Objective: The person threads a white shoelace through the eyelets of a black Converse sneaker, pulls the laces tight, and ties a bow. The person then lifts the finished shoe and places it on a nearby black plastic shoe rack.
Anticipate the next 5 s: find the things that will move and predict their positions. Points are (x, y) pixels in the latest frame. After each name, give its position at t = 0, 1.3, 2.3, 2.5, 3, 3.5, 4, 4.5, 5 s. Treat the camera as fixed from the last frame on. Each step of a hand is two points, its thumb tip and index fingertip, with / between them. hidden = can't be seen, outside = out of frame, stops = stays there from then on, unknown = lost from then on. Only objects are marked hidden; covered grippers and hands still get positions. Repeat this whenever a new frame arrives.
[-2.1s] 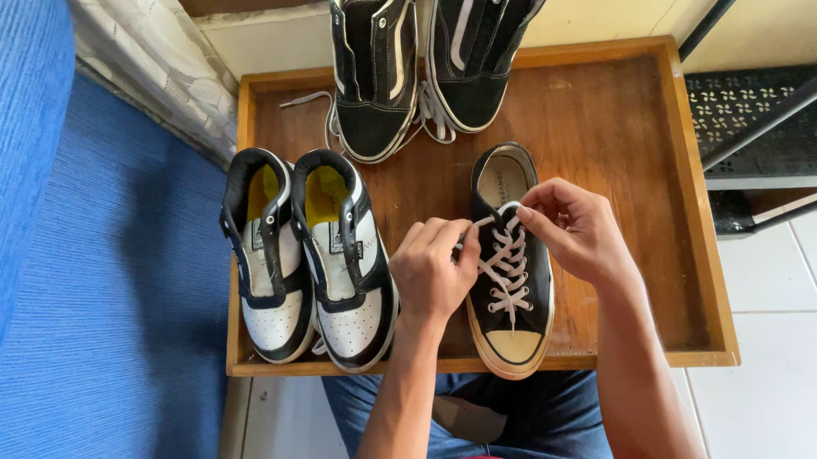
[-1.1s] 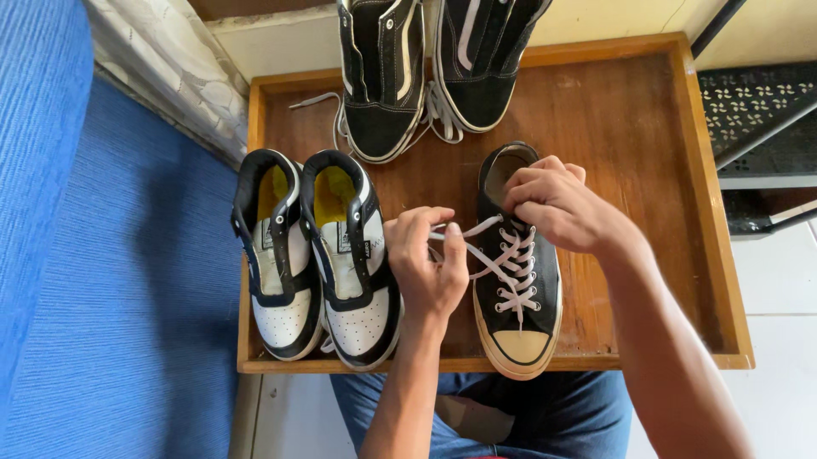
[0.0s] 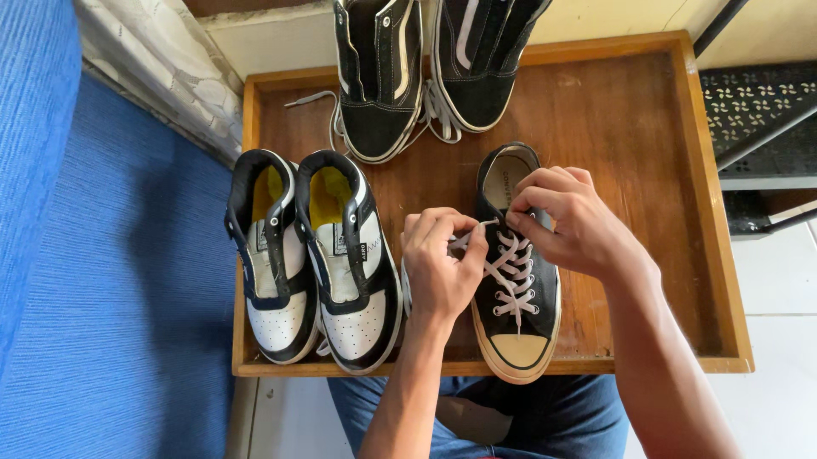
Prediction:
white shoelace: (513, 268) (517, 266) (535, 263) (531, 270) (527, 266) (519, 269) (518, 272) (515, 245) (520, 243)
left hand: (482, 228)/(475, 228) (488, 247)/(497, 237) (553, 259)/(548, 231) (558, 269)/(557, 237) (545, 269)/(542, 262) (484, 255)/(467, 270) (535, 287)/(520, 245) (582, 307)/(590, 288) (575, 347)/(577, 289)
right hand: (511, 221)/(517, 215) (557, 220)/(556, 222) (623, 272)/(531, 249) (640, 284)/(536, 258) (725, 279)/(612, 259) (752, 252)/(637, 255) (568, 269)/(521, 279) (524, 316)/(515, 285) (526, 323)/(506, 288)

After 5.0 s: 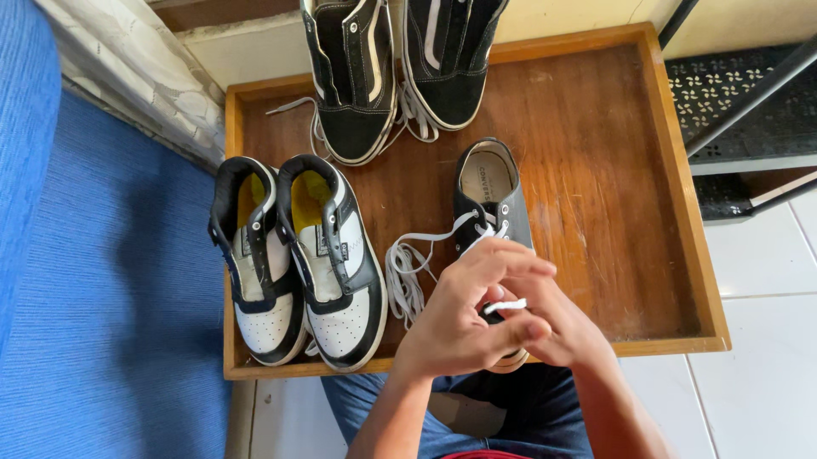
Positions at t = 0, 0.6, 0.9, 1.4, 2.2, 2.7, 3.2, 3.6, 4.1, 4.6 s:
white shoelace: (490, 235) (488, 239) (486, 236) (496, 266) (500, 269) (506, 280) (501, 278) (498, 257) stops
left hand: (539, 330)/(542, 275) (541, 299)/(550, 285) (551, 303)/(550, 296) (481, 245)/(489, 241) (502, 216)/(496, 210) (514, 214)/(510, 211) (511, 212)/(509, 203) (494, 215)/(498, 207) (458, 214)/(463, 197) (456, 217)/(463, 208)
right hand: (502, 313)/(483, 280) (512, 306)/(493, 301) (510, 325)/(494, 312) (525, 296)/(508, 274) (521, 217)/(519, 207) (525, 216)/(519, 208) (525, 214)/(521, 215) (623, 211)/(615, 210) (533, 234)/(537, 221) (561, 206)/(555, 208)

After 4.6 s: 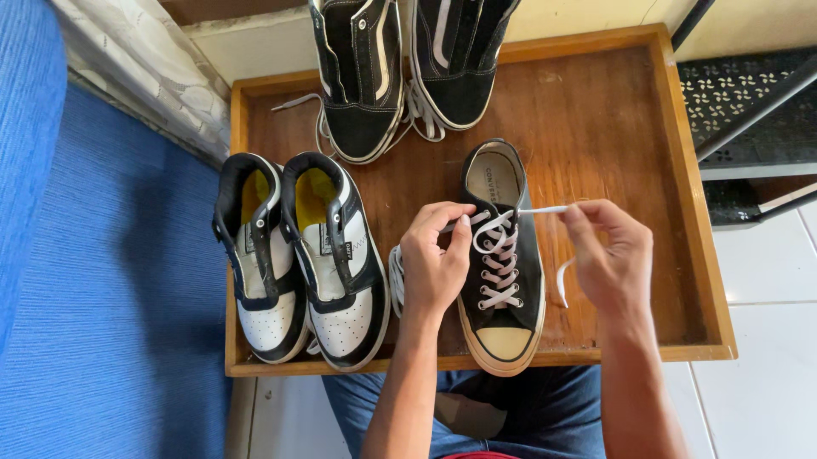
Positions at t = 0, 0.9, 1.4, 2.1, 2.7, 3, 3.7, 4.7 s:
left hand: (464, 217)/(471, 208) (487, 227)/(489, 200) (496, 223)/(504, 217) (498, 223)/(498, 214) (502, 220)/(502, 207) (473, 222)/(460, 211) (492, 211)/(499, 200) (500, 224)/(502, 215)
right hand: (570, 208)/(564, 209) (527, 221)/(534, 208) (545, 208)/(552, 206) (516, 212)/(527, 207) (537, 202)/(545, 201) (555, 203)/(552, 190) (516, 210)/(515, 221) (515, 216)/(525, 214)

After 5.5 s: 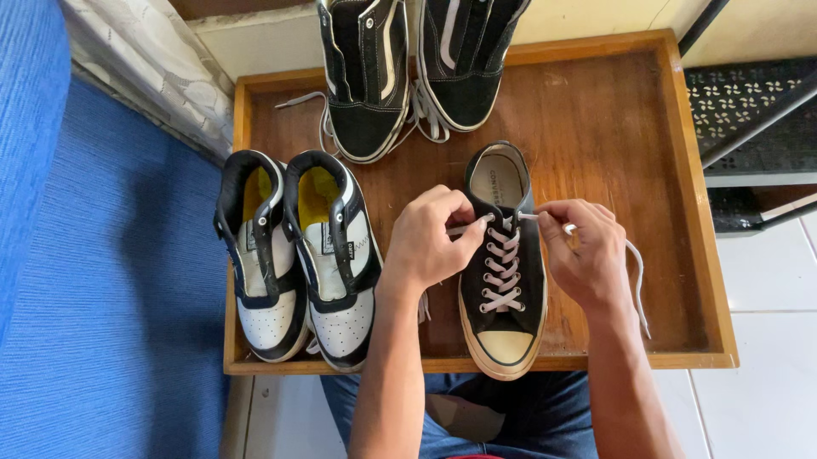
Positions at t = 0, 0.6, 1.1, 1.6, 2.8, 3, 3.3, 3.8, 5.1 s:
left hand: (482, 223)/(469, 221) (466, 192)/(468, 215) (464, 186)/(458, 199) (495, 246)/(502, 234) (498, 247)/(503, 236) (499, 246)/(502, 237) (503, 247)/(504, 237) (493, 240)/(494, 234) (489, 232)/(501, 227)
right hand: (541, 214)/(543, 212) (563, 199)/(560, 212) (570, 188)/(566, 204) (536, 245)/(532, 234) (524, 245)/(520, 235) (523, 243)/(523, 236) (522, 242)/(522, 233) (532, 241)/(536, 233) (526, 236)/(514, 227)

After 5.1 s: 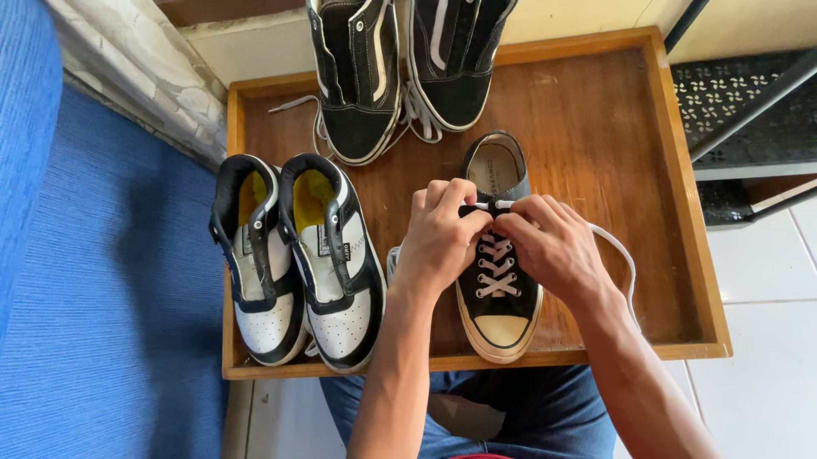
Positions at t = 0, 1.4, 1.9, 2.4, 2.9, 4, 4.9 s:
left hand: (476, 229)/(487, 224) (492, 215)/(480, 197) (481, 218)/(482, 200) (492, 222)/(477, 193) (473, 227)/(475, 178) (475, 228)/(446, 184) (439, 311)/(458, 296)
right hand: (512, 233)/(500, 223) (495, 202)/(501, 194) (528, 216)/(525, 195) (507, 221)/(513, 206) (533, 216)/(520, 189) (516, 226)/(532, 197) (585, 276)/(582, 262)

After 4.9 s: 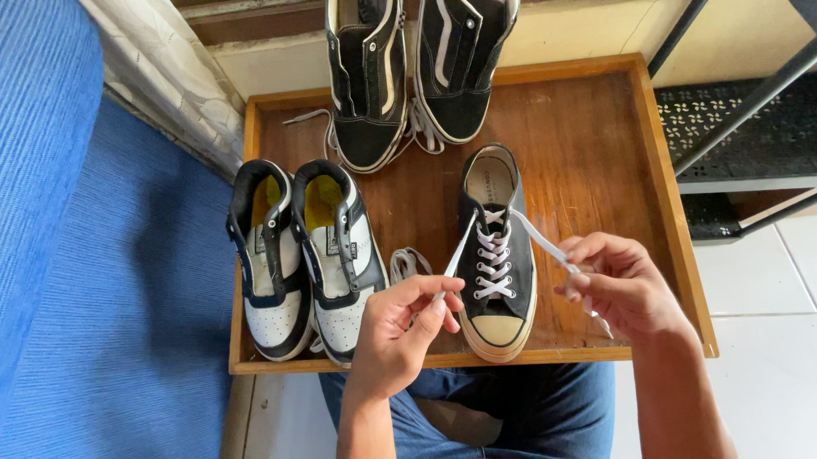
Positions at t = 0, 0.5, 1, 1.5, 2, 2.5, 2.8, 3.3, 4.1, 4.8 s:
left hand: (441, 303)/(459, 290) (492, 329)/(509, 312) (486, 306)/(476, 267) (499, 279)/(502, 242) (525, 302)/(523, 232) (506, 267)/(506, 240) (502, 270)/(503, 254) (497, 283)/(509, 259) (499, 288)/(509, 253) (437, 242)/(446, 235)
right hand: (578, 277)/(575, 263) (522, 300)/(512, 278) (504, 285)/(499, 269) (516, 266)/(514, 250) (515, 264)/(509, 247) (519, 276)/(507, 252) (516, 266)/(518, 253) (512, 264)/(519, 261) (519, 263)/(511, 263) (623, 230)/(606, 233)

